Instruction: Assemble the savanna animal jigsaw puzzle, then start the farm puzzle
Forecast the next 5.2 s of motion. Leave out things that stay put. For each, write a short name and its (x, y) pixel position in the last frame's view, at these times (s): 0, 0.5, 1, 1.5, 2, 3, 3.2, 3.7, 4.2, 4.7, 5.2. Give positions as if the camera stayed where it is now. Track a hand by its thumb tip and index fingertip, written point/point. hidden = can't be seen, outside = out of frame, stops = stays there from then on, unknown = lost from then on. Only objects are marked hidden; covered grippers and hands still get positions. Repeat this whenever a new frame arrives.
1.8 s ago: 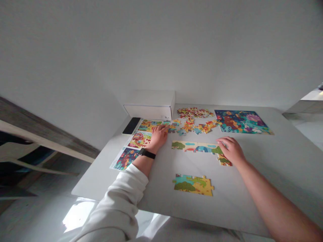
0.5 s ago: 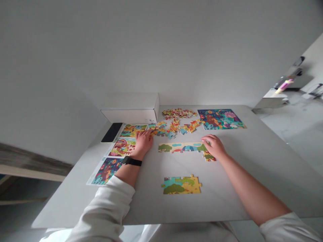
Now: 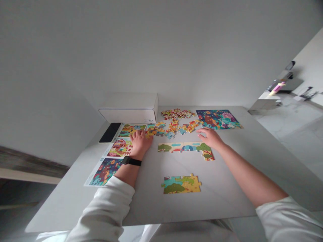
light blue and yellow puzzle piece: (183, 131) (183, 131) (183, 131) (183, 131) (183, 131) (183, 131) (183, 131) (179, 130) (193, 146) (193, 164) (192, 164)
pale blue multicolored puzzle piece: hidden hidden hidden hidden hidden hidden hidden (149, 130) (162, 131) (177, 151) (179, 152)
left hand: (151, 136)/(146, 133) (152, 137)/(149, 132) (153, 137)/(148, 129) (152, 135)/(147, 127) (151, 135)/(147, 127) (151, 135)/(147, 127) (152, 135)/(147, 127) (151, 135)/(147, 127) (167, 136)/(166, 131) (183, 154)/(177, 154) (183, 155)/(179, 155)
right hand: (199, 134)/(195, 133) (184, 129)/(180, 127) (181, 134)/(176, 127) (182, 134)/(176, 127) (181, 135)/(176, 128) (182, 136)/(179, 132) (183, 134)/(180, 131) (180, 127)/(178, 123) (194, 141)/(195, 135) (189, 155)/(190, 149) (186, 160)/(186, 153)

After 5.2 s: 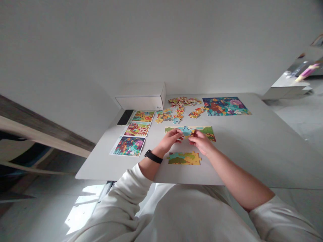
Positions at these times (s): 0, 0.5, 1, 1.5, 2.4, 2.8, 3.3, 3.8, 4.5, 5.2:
light blue and yellow puzzle piece: (188, 132) (186, 135) (188, 132) (186, 132) (187, 131) (186, 132) (187, 132) (191, 127) (186, 110) (187, 109)
right hand: (188, 138)/(189, 133) (189, 136)/(189, 131) (191, 134)/(192, 130) (190, 134)/(191, 130) (189, 134)/(191, 130) (189, 135)/(191, 130) (189, 135)/(192, 131) (195, 129)/(197, 124) (188, 112)/(190, 111) (202, 106)/(202, 105)

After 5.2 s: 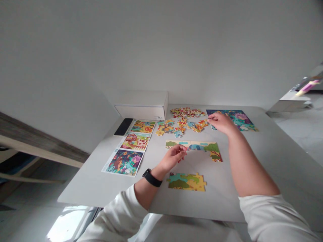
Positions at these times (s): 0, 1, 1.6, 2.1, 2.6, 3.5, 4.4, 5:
pale blue multicolored puzzle piece: (185, 149) (163, 120) hidden hidden hidden hidden hidden hidden
left hand: (188, 151)/(186, 152) (162, 122)/(164, 119) (158, 131)/(163, 126) (159, 131)/(163, 130) (165, 131)/(172, 127) (162, 136)/(160, 130) (169, 134)/(167, 129) (161, 124)/(162, 120)
right hand: (208, 120)/(207, 118) (205, 127)/(200, 125) (204, 132)/(201, 132) (203, 132)/(197, 131) (202, 132)/(199, 130) (203, 131)/(200, 130) (202, 132)/(199, 130) (201, 133)/(199, 130)

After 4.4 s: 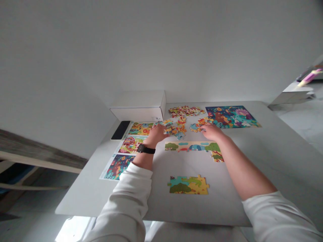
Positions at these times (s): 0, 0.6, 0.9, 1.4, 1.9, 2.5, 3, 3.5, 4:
yellow and teal puzzle piece: (168, 124) (166, 124) (165, 123) (166, 124) (169, 125) (173, 127) (185, 128) (193, 146) (188, 152)
left hand: (168, 135)/(166, 130) (159, 126)/(160, 121) (160, 123)/(160, 120) (163, 124)/(163, 121) (165, 128)/(165, 125) (170, 127)/(170, 124) (182, 128)/(181, 125) (179, 148)/(177, 145) (186, 158)/(183, 153)
right hand: (202, 131)/(199, 129) (201, 132)/(200, 129) (200, 132)/(199, 129) (200, 132)/(199, 129) (200, 132)/(199, 129) (199, 129)/(197, 126) (187, 131)/(190, 130) (196, 151)/(199, 148) (190, 159)/(193, 156)

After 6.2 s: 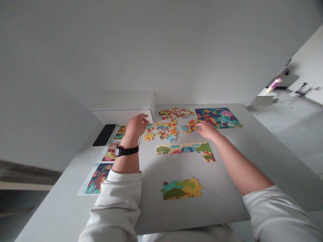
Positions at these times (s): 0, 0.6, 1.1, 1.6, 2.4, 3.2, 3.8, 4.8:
left hand: (146, 121)/(147, 117) (146, 127)/(149, 123) (168, 130)/(169, 127) (168, 140)/(169, 135) (165, 138)/(168, 130) (166, 138)/(169, 131) (170, 137)/(171, 134) (161, 132)/(162, 128)
right hand: (196, 130)/(193, 127) (190, 131)/(186, 130) (204, 124)/(200, 119) (201, 128)/(198, 123) (188, 132)/(183, 130) (188, 132)/(183, 129) (187, 133)/(184, 130) (184, 137)/(180, 136)

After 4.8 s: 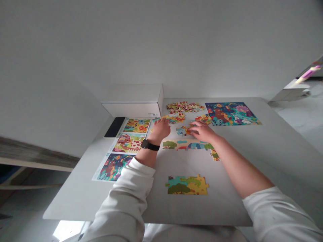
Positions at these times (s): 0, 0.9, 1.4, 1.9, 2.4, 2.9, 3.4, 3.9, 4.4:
blue patterned puzzle piece: (181, 131) (186, 134) (189, 133) stops
teal, green and brown puzzle piece: hidden hidden hidden (156, 123) (156, 122) (157, 123) (156, 121) (161, 119) (162, 183)
left hand: (168, 126)/(169, 122) (176, 133)/(179, 124) (159, 125)/(161, 121) (155, 132)/(151, 127) (153, 132)/(154, 130) (151, 128)/(153, 124) (157, 126)/(153, 120) (154, 117)/(152, 114) (157, 179)/(157, 176)
right hand: (191, 132)/(187, 131) (191, 131)/(187, 129) (192, 130)/(189, 128) (193, 130)/(190, 128) (193, 130)/(190, 129) (193, 130)/(190, 128) (193, 130)/(190, 129) (194, 134)/(188, 129) (194, 186)/(186, 181)

